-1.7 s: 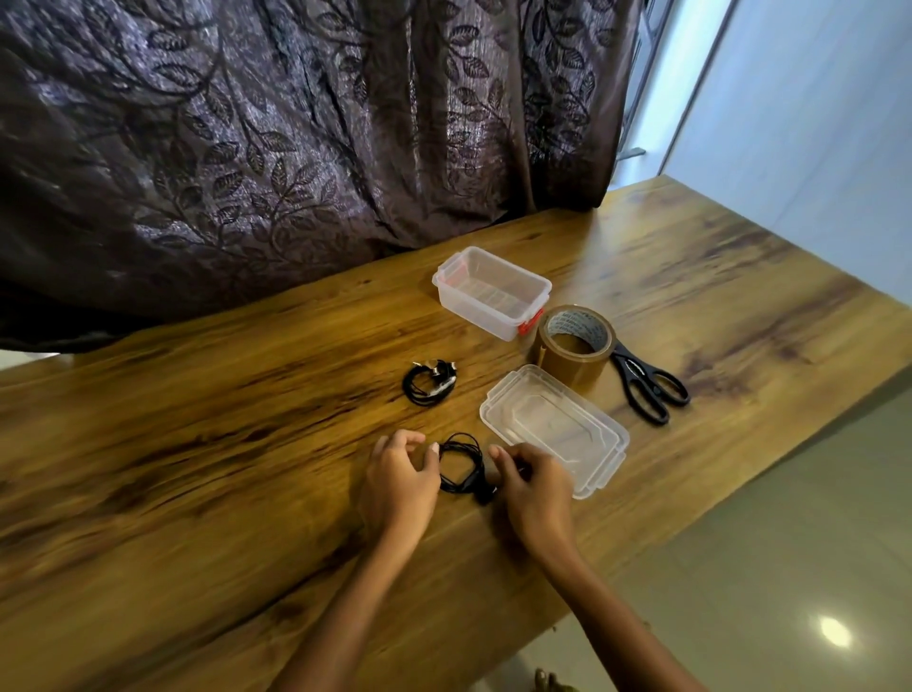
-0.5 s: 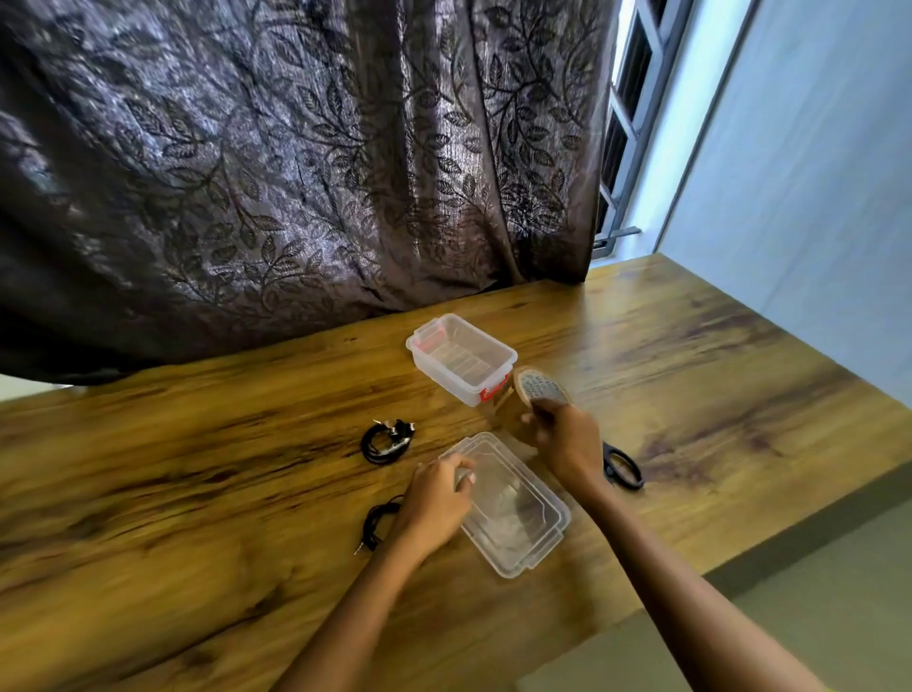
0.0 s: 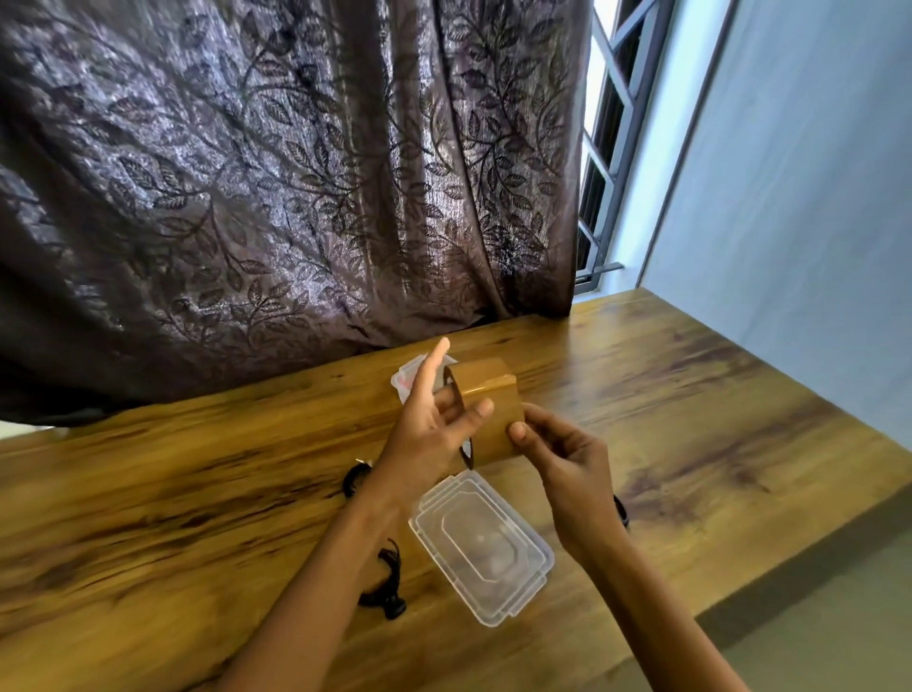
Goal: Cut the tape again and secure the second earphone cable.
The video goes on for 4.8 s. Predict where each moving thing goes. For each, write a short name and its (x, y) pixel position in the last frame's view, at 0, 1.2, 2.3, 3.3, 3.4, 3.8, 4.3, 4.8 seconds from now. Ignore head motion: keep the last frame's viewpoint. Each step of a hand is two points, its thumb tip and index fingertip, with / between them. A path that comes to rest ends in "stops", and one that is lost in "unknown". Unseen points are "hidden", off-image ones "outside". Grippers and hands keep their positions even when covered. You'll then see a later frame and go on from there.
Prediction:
brown packing tape roll: (483, 411) (478, 402) (459, 447) (476, 452) (475, 448) (459, 438) (415, 382) (384, 386)
black scissors: (620, 511) (620, 511) (620, 511) (568, 472) (570, 471) (569, 446) (567, 370) (515, 370)
left hand: (490, 406)/(453, 334) (481, 408)/(480, 327) (453, 357)/(455, 362) (454, 370)/(457, 376) (451, 366)/(453, 371) (435, 347)/(439, 357) (388, 283)/(392, 292) (363, 285)/(365, 298)
right hand: (515, 433)/(507, 404) (497, 364)/(491, 364) (471, 364)/(469, 363) (586, 504)/(596, 497) (586, 503)/(597, 497) (578, 463)/(580, 452) (586, 439)/(571, 376) (556, 451)/(545, 377)

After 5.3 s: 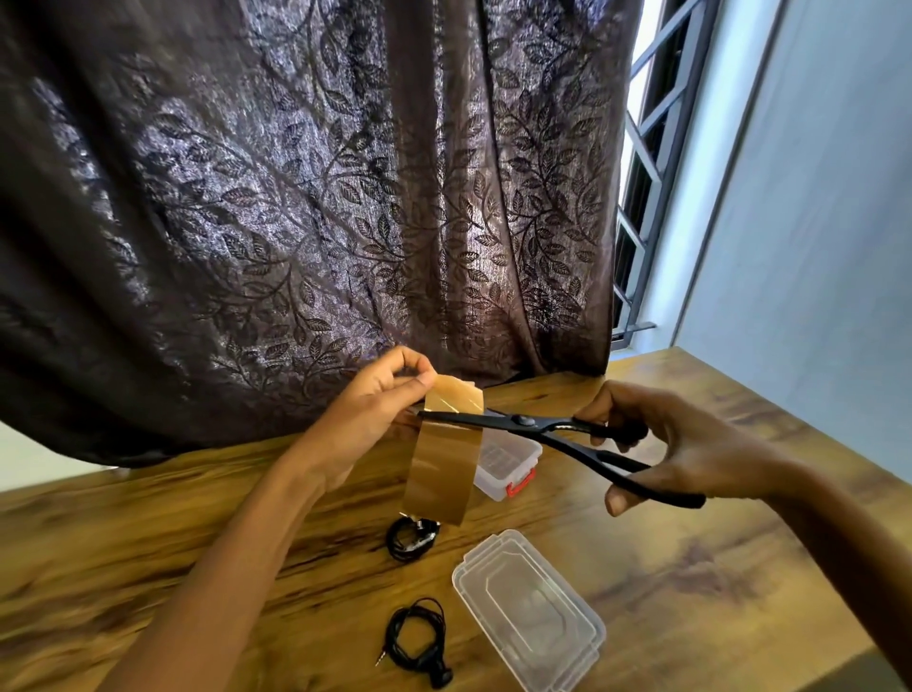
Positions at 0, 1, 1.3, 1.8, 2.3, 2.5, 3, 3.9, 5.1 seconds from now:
brown packing tape roll: (443, 464) (446, 464) (448, 464) (441, 454) (438, 480) (450, 493) (464, 518) (485, 519) (555, 512)
black scissors: (563, 439) (560, 430) (558, 433) (562, 446) (609, 466) (608, 501) (609, 528) (621, 545) (621, 545)
small strip of brown tape: hidden hidden hidden hidden (427, 410) (436, 421) (450, 440) (470, 440) (453, 472)
left hand: (439, 369)/(441, 381) (437, 369)/(438, 381) (436, 374)/(438, 387) (406, 370)/(419, 385) (399, 393)/(407, 405) (407, 403)/(419, 416) (422, 425)/(433, 438) (443, 429)/(454, 444) (429, 458)/(454, 465)
right hand: (601, 509)/(586, 438) (597, 477)/(581, 432) (578, 479)/(579, 440) (586, 514)/(589, 451) (606, 493)/(614, 492) (614, 529)/(624, 536) (620, 563)/(630, 559) (493, 542)/(491, 527) (544, 530)/(543, 521)

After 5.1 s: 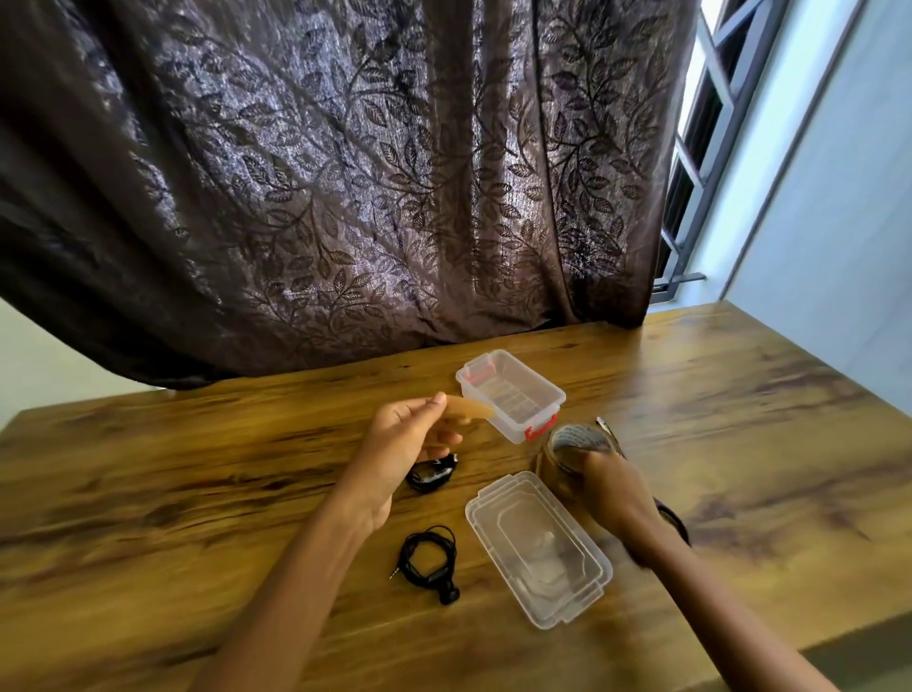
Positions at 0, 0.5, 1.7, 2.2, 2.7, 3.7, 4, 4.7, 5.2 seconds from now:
coiled black earphones: (428, 561) (428, 561) (429, 560) (430, 561) (419, 460) (443, 362) (433, 361) (450, 367) (452, 375)
small strip of brown tape: (467, 408) (466, 415) (451, 523) (456, 526) (472, 416) (471, 315) (457, 318) (465, 321) (459, 327)
left hand: (445, 394)/(469, 402) (450, 401)/(478, 413) (421, 526)/(417, 506) (422, 526)/(423, 524) (418, 433)/(425, 426) (452, 318)/(465, 309) (440, 317)/(457, 310) (440, 327)/(455, 323) (467, 342)/(458, 343)
right hand: (560, 474)/(560, 465) (483, 418)/(471, 417) (465, 521)/(446, 535) (467, 527)/(450, 536) (481, 424)/(478, 430) (469, 334)/(471, 320) (442, 354)/(455, 321) (454, 345)/(482, 309) (453, 348)/(478, 310)

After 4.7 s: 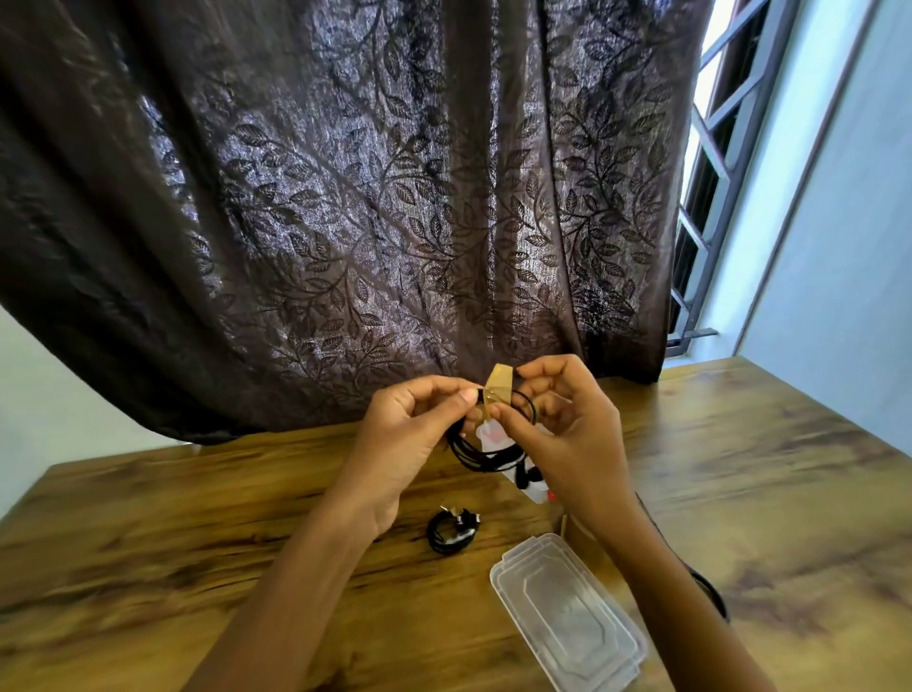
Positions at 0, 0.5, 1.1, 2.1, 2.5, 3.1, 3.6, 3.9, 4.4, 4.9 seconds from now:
coiled black earphones: (489, 434) (490, 441) (493, 448) (492, 446) (494, 448) (495, 441) (502, 433) (505, 436) (507, 458) (504, 464)
small strip of brown tape: (497, 387) (491, 393) (492, 405) (492, 400) (494, 406) (499, 392) (501, 406) (498, 408) (500, 425) (497, 430)
left hand: (474, 393)/(488, 388) (501, 407)/(490, 407) (486, 419)/(476, 407) (482, 411)/(480, 402) (486, 413)/(481, 400) (489, 398)/(476, 393) (484, 414)/(503, 375) (488, 399)/(498, 391) (485, 409)/(497, 449) (486, 419)/(501, 447)
right hand: (488, 409)/(513, 376) (486, 412)/(510, 377) (490, 427)/(506, 391) (492, 429)/(516, 406) (493, 431)/(518, 391) (527, 411)/(500, 389) (532, 428)/(505, 401) (519, 412)/(501, 404) (516, 430)/(492, 403) (503, 438)/(497, 411)

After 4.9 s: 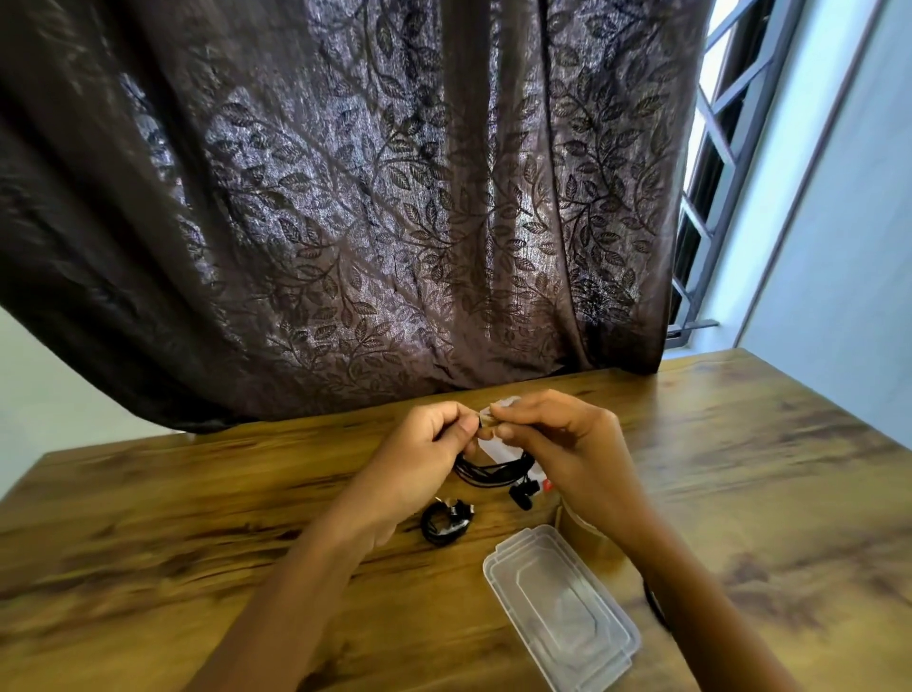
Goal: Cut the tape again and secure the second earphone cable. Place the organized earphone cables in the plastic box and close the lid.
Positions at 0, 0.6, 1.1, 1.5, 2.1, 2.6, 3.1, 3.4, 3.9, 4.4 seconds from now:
coiled black earphones: (494, 457) (478, 480) (448, 567) (454, 588) stops
clear plastic box with red latches: (517, 447) (517, 447) (517, 447) (517, 447) (517, 447) (508, 437) (353, 510) (317, 575) (315, 603) (316, 603)
small strip of brown tape: (486, 422) (479, 448) (442, 537) (440, 570) (435, 570) (435, 570) hidden hidden hidden hidden
left hand: (477, 410)/(491, 440) (489, 446)/(491, 448) (435, 536)/(444, 542) (432, 559)/(434, 561) (427, 538)/(434, 535) (413, 531)/(420, 526) (329, 514)/(329, 504) (300, 581)/(303, 565) (297, 604)/(294, 584) (302, 605)/(298, 594)
right hand: (493, 430)/(488, 403) (488, 447)/(481, 436) (459, 549)/(464, 543) (468, 560)/(467, 558) (508, 496)/(512, 481) (531, 474)/(528, 453) (351, 576)/(351, 573) (309, 672)/(303, 655) (413, 522)/(422, 518) (448, 511)/(448, 498)

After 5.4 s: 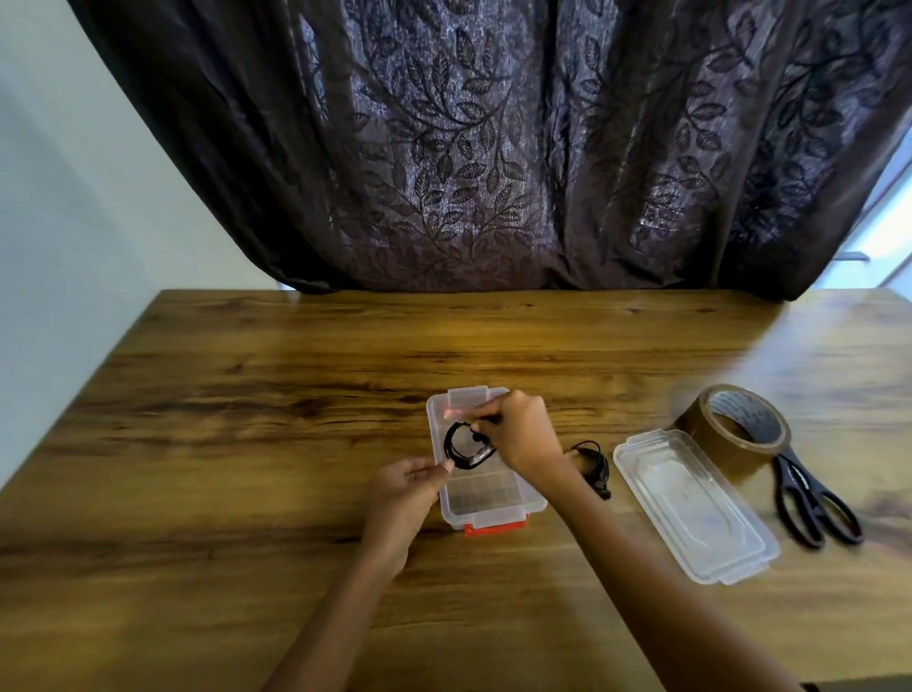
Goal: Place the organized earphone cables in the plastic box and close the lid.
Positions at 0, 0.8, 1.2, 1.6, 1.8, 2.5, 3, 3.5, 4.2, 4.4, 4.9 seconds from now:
coiled black earphones: (590, 468) (583, 472) (579, 474) (583, 471) (578, 433) (471, 481) (474, 482) stops
clear plastic lid: (695, 507) (695, 507) (695, 507) (695, 507) (695, 507) (695, 507) (695, 507) (689, 504) (662, 465) (605, 412) (501, 450)
small strip of brown tape: hidden hidden (568, 458) (569, 456) (562, 413) hidden hidden (463, 467) (463, 467) (463, 467) hidden
left hand: (449, 459)/(434, 453) (450, 458)/(444, 462) (448, 459)/(443, 477) stops
right hand: (481, 419)/(469, 414) (543, 403)/(535, 397) (599, 460)/(592, 442) (600, 454)/(594, 436) (602, 412)/(600, 396) (489, 462)/(485, 458) (493, 463)/(494, 459) (613, 482)/(637, 458) (645, 477)/(653, 461) (634, 407)/(626, 391) (552, 416)/(537, 434)

